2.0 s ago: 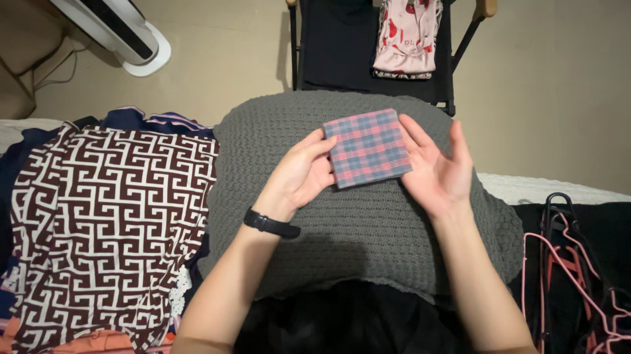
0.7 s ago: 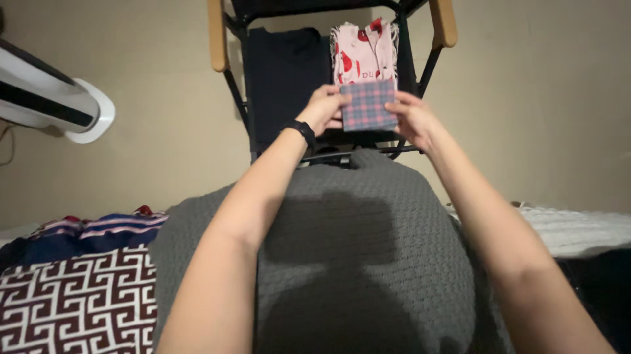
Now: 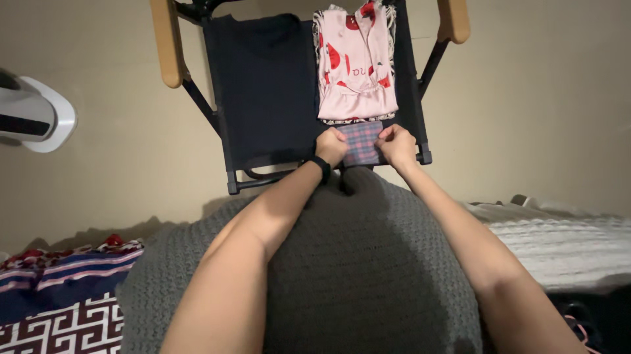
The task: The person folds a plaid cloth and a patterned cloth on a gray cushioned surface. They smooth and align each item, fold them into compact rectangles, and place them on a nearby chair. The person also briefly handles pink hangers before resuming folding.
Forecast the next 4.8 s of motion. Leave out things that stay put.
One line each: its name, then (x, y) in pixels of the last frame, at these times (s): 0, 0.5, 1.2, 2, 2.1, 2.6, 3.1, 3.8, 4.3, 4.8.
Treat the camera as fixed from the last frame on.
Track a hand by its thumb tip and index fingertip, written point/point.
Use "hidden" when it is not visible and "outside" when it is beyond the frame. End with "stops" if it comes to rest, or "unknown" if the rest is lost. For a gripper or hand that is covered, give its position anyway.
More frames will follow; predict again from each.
folded pink and blue plaid cloth: (361, 143) (348, 143) hidden hidden hidden hidden hidden hidden hidden (497, 154)
brown and white geometric patterned top: (67, 329) (67, 329) (67, 329) (67, 329) (67, 329) (67, 329) outside (139, 261) (275, 229) (282, 247)
pink plastic hanger: hidden hidden hidden outside outside outside outside (222, 281) (470, 301) (444, 298)
left hand: (345, 141)/(342, 137) (338, 153)/(334, 143) (343, 143)/(336, 127) (196, 255)/(180, 242) (141, 279)/(120, 275) outside outside/(45, 342) (259, 282)/(254, 270) (459, 242)/(466, 199) (465, 225)/(452, 219)
right hand: (376, 140)/(383, 137) (358, 147)/(368, 139) (341, 144)/(341, 130) (238, 265)/(230, 238) (235, 263)/(229, 237) (237, 264)/(233, 239) (240, 270)/(237, 244) (229, 307)/(234, 235) (507, 288)/(480, 232) (452, 281)/(441, 241)

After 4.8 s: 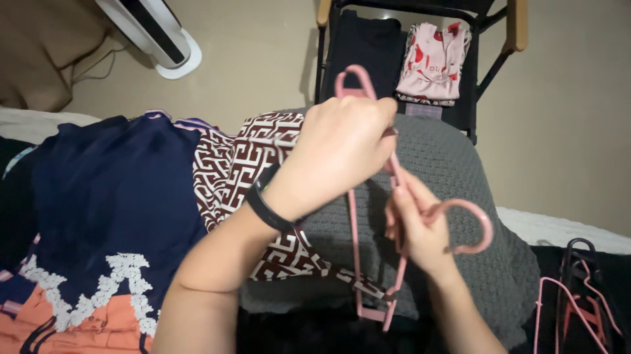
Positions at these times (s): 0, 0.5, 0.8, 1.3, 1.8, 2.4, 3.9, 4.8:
brown and white geometric patterned top: (246, 182) (265, 201) (242, 173) (262, 160) (269, 156) (264, 156) (330, 163) (330, 163)
pink plastic hanger: (389, 202) (438, 188) (529, 171) (529, 171) (488, 175) (529, 176) (615, 327) outside
left hand: (390, 130)/(380, 129) (310, 53)/(301, 53) (333, 130)/(322, 105) (351, 205)/(327, 213) (345, 182)/(344, 195) (331, 158)/(340, 172) (472, 250)/(475, 232) (487, 253)/(496, 234)
right hand: (396, 191)/(384, 164) (460, 216)/(439, 191) (572, 176)/(559, 141) (569, 199)/(577, 159) (511, 218)/(532, 178) (594, 219)/outside outside outside

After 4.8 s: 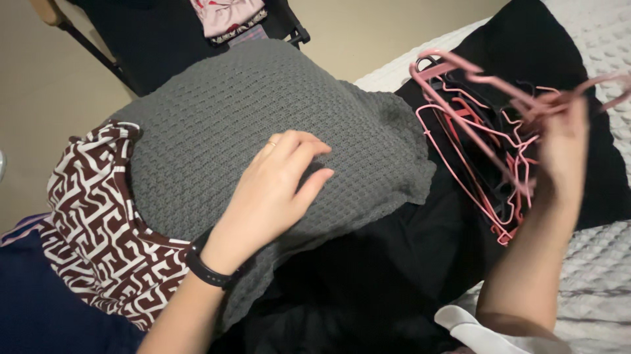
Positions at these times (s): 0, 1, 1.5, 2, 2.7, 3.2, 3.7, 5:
brown and white geometric patterned top: (99, 226) (99, 226) (99, 226) (99, 226) (57, 268) outside hidden (243, 186)
pink plastic hanger: (513, 113) (447, 117) (476, 133) (473, 143) (445, 140) stops
left hand: (329, 175)/(325, 153) (375, 100)/(403, 74) (395, 115)/(428, 58) (201, 86)/(204, 54) (129, 187)/(117, 154) outside outside (110, 102)/(117, 99)
right hand: (548, 112)/(544, 106) (517, 181)/(507, 111) (460, 173)/(513, 146) (455, 161)/(514, 126) (186, 283)/(179, 256) (65, 118)/(54, 109) outside (313, 61)/(315, 50)

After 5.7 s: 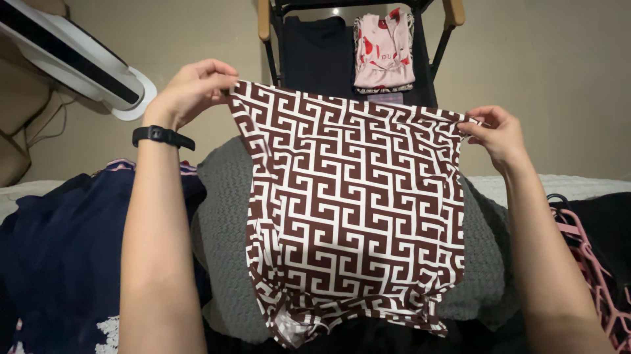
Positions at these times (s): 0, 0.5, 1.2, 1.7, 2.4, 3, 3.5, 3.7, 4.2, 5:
brown and white geometric patterned top: (355, 208) (354, 208) (357, 188) (342, 53) (347, 84) (345, 158) (333, 174) (346, 171) (347, 170) (336, 171)
left hand: (230, 83)/(233, 76) (221, 97)/(219, 91) (172, 92)/(177, 76) outside (128, 78)/(124, 59) (158, 220)/(146, 215) (184, 227)/(180, 220) (209, 194)/(214, 181) (216, 198)/(221, 158) (232, 121)/(225, 118)
right hand: (464, 126)/(471, 118) (478, 129)/(479, 123) (536, 99)/(545, 99) (512, 24)/(518, 24) (590, 81)/(602, 89) (538, 235)/(520, 212) (440, 235)/(432, 200) (313, 239)/(300, 152) (221, 193)/(217, 186) (213, 239)/(205, 222)

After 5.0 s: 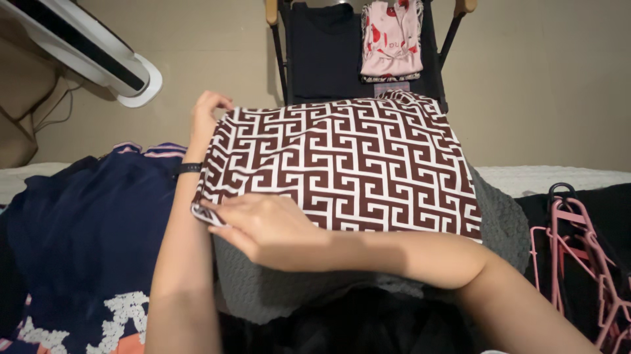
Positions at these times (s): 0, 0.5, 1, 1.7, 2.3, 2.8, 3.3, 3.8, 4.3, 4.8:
brown and white geometric patterned top: (340, 165) (337, 168) (316, 130) (322, 113) (348, 180) (351, 196) (347, 199) stops
left hand: (235, 113)/(227, 110) (223, 117)/(223, 107) (107, 59)/(121, 47) (85, 16)/(81, 9) (231, 56)/(224, 65) (251, 81)/(238, 87) (224, 108)/(229, 116) (205, 135)/(211, 139) (171, 153)/(173, 150) (171, 139)/(161, 130)
right hand: (217, 232)/(208, 215) (221, 251)/(210, 229) (307, 200)/(297, 186) (585, 58)/(567, 49) (470, 38)/(463, 41) (423, 68)/(422, 68) (417, 92)/(416, 77) (441, 114)/(433, 91) (455, 147)/(448, 124) (464, 126)/(465, 103)

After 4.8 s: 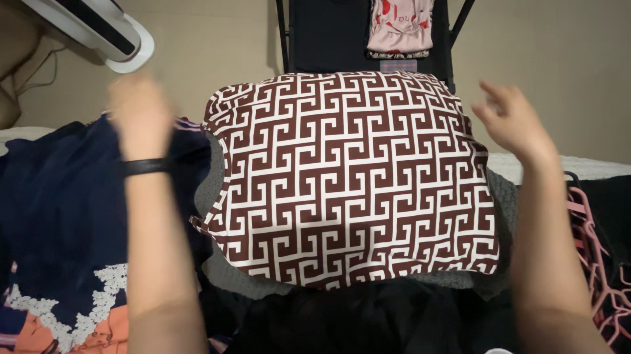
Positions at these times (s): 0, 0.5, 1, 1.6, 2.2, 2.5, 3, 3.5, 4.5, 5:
left hand: (170, 105)/(160, 95) (330, 111)/(320, 84) (260, 95)/(255, 89) (313, 139)/(309, 101) (292, 165)/(263, 136) (277, 173)/(245, 147) (290, 157)/(271, 120) (309, 165)/(286, 128) (283, 235)/(270, 201) (250, 265)/(242, 267)
right hand: (472, 107)/(475, 84) (361, 112)/(368, 82) (435, 93)/(435, 85) (358, 139)/(359, 107) (415, 171)/(444, 138) (449, 173)/(475, 153) (465, 112)/(479, 126) (468, 119)/(478, 114) (411, 232)/(435, 197) (349, 229)/(329, 205)

